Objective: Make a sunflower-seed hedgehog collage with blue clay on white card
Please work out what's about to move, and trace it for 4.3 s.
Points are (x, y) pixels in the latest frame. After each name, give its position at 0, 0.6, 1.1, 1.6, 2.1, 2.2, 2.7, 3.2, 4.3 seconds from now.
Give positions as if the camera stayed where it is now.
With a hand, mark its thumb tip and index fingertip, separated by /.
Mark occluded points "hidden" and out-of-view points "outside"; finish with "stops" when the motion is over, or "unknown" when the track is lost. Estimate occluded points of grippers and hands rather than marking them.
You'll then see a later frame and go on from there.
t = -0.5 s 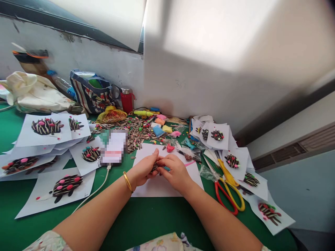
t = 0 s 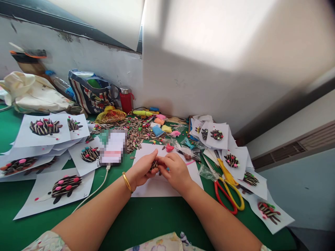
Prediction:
left hand: (159, 149)/(163, 163) (162, 152)/(162, 156) (165, 159)/(163, 163) (161, 156)/(159, 159) (161, 155)/(159, 159) (161, 155)/(159, 158) (153, 144)/(161, 155) (164, 154)/(161, 163) (160, 152)/(159, 156)
right hand: (161, 165)/(157, 161) (171, 160)/(169, 161) (168, 161)/(165, 162) (169, 163)/(165, 167) (166, 163)/(163, 169) (166, 164)/(163, 169) (166, 161)/(162, 161) (166, 160)/(163, 162) (164, 164)/(165, 167)

